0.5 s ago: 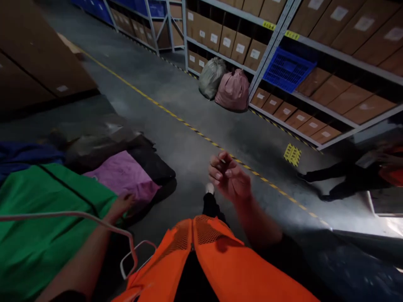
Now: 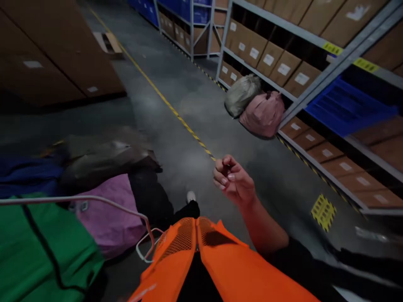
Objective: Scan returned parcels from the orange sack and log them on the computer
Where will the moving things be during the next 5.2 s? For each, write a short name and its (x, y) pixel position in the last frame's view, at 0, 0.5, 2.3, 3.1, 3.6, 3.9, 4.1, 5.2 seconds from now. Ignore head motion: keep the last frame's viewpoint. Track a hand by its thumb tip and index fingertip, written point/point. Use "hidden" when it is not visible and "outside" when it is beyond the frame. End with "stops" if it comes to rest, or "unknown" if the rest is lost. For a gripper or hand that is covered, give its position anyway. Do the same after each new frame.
right hand: (227, 178)/(226, 165) (162, 104)/(150, 101) outside outside outside outside unknown

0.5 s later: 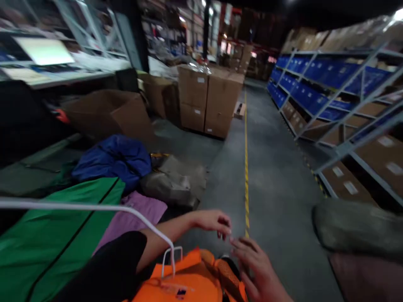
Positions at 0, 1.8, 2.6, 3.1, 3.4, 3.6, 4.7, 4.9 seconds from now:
left hand: (230, 227)/(225, 227) (180, 91)/(181, 94) (143, 74)/(144, 80) (125, 62)/(126, 66) (112, 60)/(113, 63) (105, 58)/(107, 61) (68, 52)/(70, 54) (66, 49)/(68, 51)
right hand: (241, 264)/(230, 253) (187, 94)/(185, 94) (148, 80)/(147, 81) (129, 66)/(127, 66) (113, 61)/(114, 62) (106, 59)/(107, 60) (57, 42)/(59, 48) (57, 42)/(59, 48)

